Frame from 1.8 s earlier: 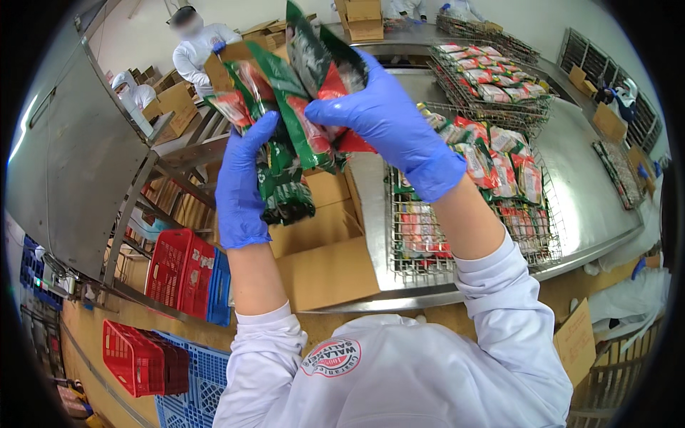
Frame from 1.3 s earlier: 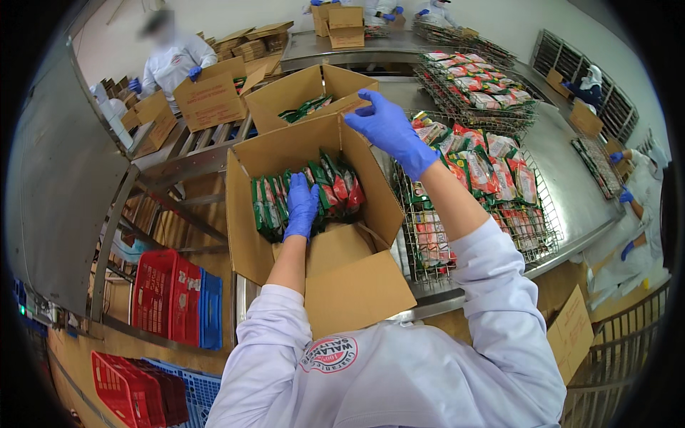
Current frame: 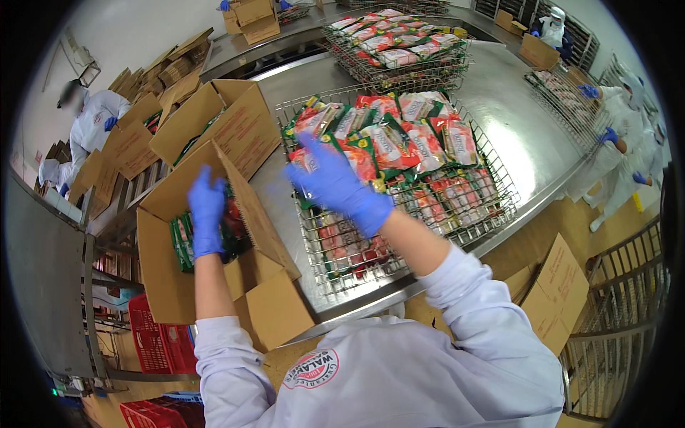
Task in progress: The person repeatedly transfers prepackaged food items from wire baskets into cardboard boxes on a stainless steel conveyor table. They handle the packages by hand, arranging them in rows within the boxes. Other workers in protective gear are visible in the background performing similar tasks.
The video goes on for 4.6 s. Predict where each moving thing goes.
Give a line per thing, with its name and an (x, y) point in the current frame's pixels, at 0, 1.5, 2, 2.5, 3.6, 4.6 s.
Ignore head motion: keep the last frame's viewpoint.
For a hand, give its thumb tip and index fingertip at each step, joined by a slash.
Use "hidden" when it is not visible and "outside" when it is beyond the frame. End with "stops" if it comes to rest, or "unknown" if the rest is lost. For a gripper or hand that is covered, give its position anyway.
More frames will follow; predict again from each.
bunch of red and green food packets: (396, 148) (340, 145) (179, 187) (224, 270) (209, 278) (212, 278)
bunch of red and green food packets: (369, 110) (369, 110) (369, 110) (369, 110) (369, 110) (388, 118)
left hand: (219, 180)/(205, 165) (359, 170)/(302, 141) (203, 232)/(140, 180) (219, 278)/(190, 261) (229, 306)/(189, 293) (371, 147)/(328, 93)
right hand: (289, 171)/(303, 136) (354, 153)/(362, 131) (204, 181)/(231, 126) (229, 278)/(248, 228) (213, 285)/(233, 242) (428, 120)/(445, 123)

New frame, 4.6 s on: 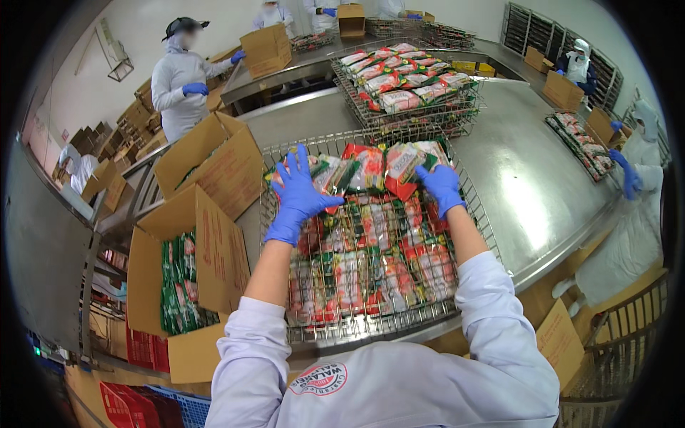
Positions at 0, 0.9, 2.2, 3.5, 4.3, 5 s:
bunch of red and green food packets: (369, 169) (362, 174) (373, 170) (275, 171) (220, 291) (230, 295)
left hand: (340, 204)/(300, 145) (348, 156)/(306, 131) (347, 163)/(308, 155) (245, 170)/(257, 167) (191, 268)/(190, 260) (239, 276)/(233, 252)
right hand: (415, 171)/(436, 174) (403, 163)/(443, 157) (400, 160)/(441, 155) (275, 179)/(275, 145) (187, 264)/(188, 250) (293, 294)/(294, 278)

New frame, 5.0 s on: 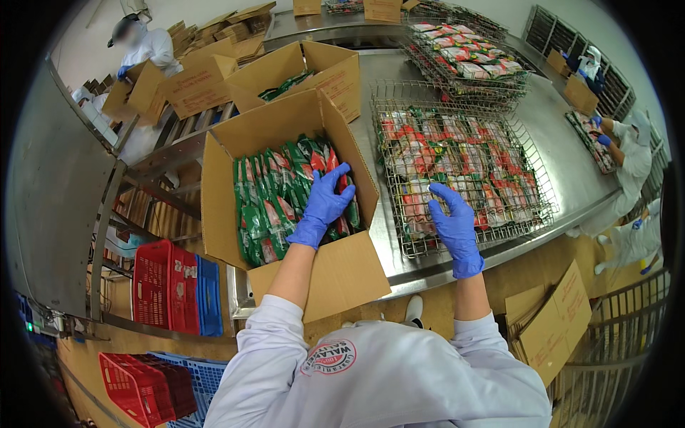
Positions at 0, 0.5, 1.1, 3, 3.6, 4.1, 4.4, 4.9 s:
open cardboard box with red print: (291, 203) (291, 203) (291, 203) (290, 178) (276, 114) stops
bunch of red and green food packets: (312, 158) (312, 158) hidden (308, 152) (298, 96) hidden hidden hidden
metal wire tray: (458, 166) (458, 174) (486, 174) (559, 145) stops
folding cardboard box with red print: (557, 321) (557, 321) (557, 321) (557, 321) (557, 321) (557, 321) (557, 321) (542, 332)
left hand: (355, 190)/(346, 167) (352, 222)/(353, 218) (443, 204)/(429, 188) (273, 255)/(220, 217) (273, 117)/(217, 97) (536, 302)/(577, 269) (502, 256)/(502, 206) (482, 252)/(484, 223)
right hand: (432, 202)/(433, 187) (445, 231)/(451, 214) (533, 213)/(549, 206) (325, 266)/(370, 225) (294, 162)/(310, 119) (481, 133)/(520, 123) (550, 329)/(548, 351) (514, 361)/(506, 367)

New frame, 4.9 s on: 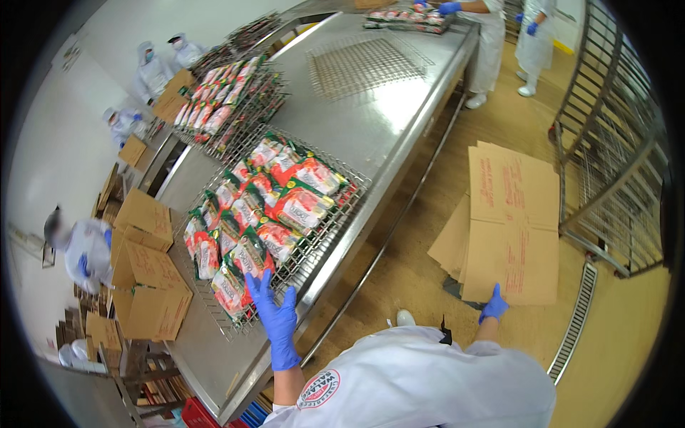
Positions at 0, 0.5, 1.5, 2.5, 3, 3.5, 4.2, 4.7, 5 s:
folding cardboard box with red print: (514, 225) (549, 201) (170, 402) (143, 371) (150, 375) (165, 369) (177, 362) (178, 363) (114, 347)
left hand: (292, 287)/(268, 268) (273, 310)/(255, 293) outside (150, 349)/(141, 337) (147, 347)/(146, 343) (99, 363)/(109, 372) (160, 339)/(138, 328) (144, 360)/(135, 354) (109, 396)/(108, 379)
right hand: (499, 284)/(500, 291) (546, 249)/(554, 246) (150, 392)/(112, 359) (143, 386)/(128, 364) (127, 373)/(129, 356) (133, 373)/(139, 362) (177, 377)/(183, 372) (158, 336)/(154, 312) (150, 337)/(146, 316)

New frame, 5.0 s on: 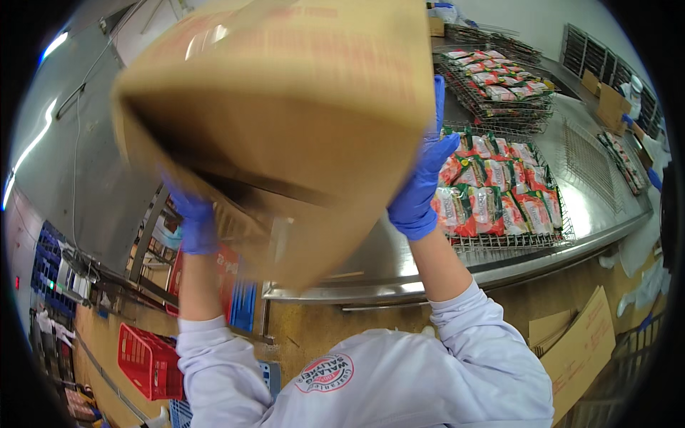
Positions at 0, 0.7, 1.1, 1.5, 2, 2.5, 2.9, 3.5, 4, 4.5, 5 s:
folding cardboard box with red print: (280, 128) (331, 209) (333, 212) (323, 202) (325, 196) stops
bunch of red and green food packets: (498, 211) (498, 211) (498, 211) (498, 211) (498, 211) (485, 214) (468, 209) (462, 128) (295, 136) (315, 189) (316, 188)
left hand: (187, 162)/(209, 147) (262, 210)/(266, 183) (263, 207)/(265, 181) (254, 201)/(256, 178) (391, 185)/(369, 159) (448, 216)/(413, 207) (453, 215)/(416, 197) (458, 134)/(407, 122) (276, 133)/(287, 130) (304, 186)/(292, 179) (334, 217)/(336, 217)
right hand: (387, 169)/(371, 148) (302, 257)/(306, 215) (347, 256)/(356, 243) (339, 260)/(341, 245) (545, 199)/(549, 202) (529, 201)/(535, 203) (487, 207)/(484, 199) (470, 126)/(460, 110) (292, 112)/(311, 106) (327, 180)/(341, 182) (327, 175)/(343, 189)

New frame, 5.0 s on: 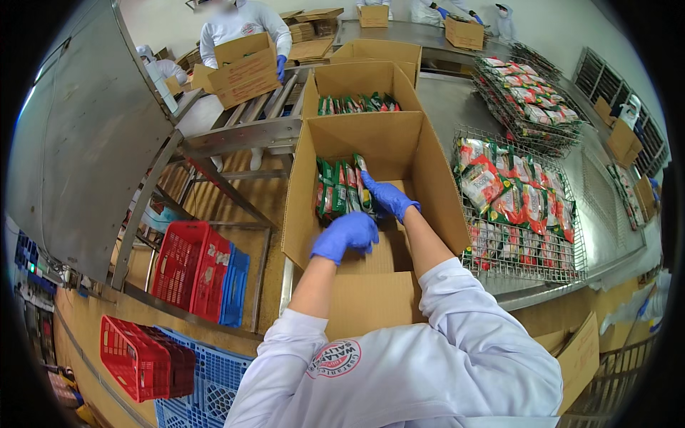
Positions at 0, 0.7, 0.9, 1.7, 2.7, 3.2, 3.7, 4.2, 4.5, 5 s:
bunch of red and green food packets: (342, 189) (314, 192) (307, 195) hidden (347, 190) stops
bunch of red and green food packets: (495, 193) (495, 193) (495, 193) (495, 193) (488, 190) (476, 182) (466, 173) (523, 109) (483, 47) (385, 193)
red and green food packet: hidden hidden hidden (548, 209) (507, 191) (533, 190) (520, 167) (520, 167) (520, 167) hidden
left hand: (363, 227)/(363, 225) (370, 230)/(372, 220) (360, 233)/(358, 225) (444, 136)/(426, 105) (490, 218)/(479, 168) (466, 188)/(479, 145) (463, 181)/(445, 132) (517, 124)/(492, 80) (471, 72)/outside (397, 202)/(367, 164)
right hand: (356, 176)/(368, 191) (336, 192)/(349, 183) (409, 205)/(410, 182) (542, 209)/(556, 216) (503, 189)/(502, 183) (534, 191)/(528, 186) (462, 179)/(463, 170) (513, 129)/(530, 111) (492, 81)/(531, 53) (488, 145)/(506, 136)

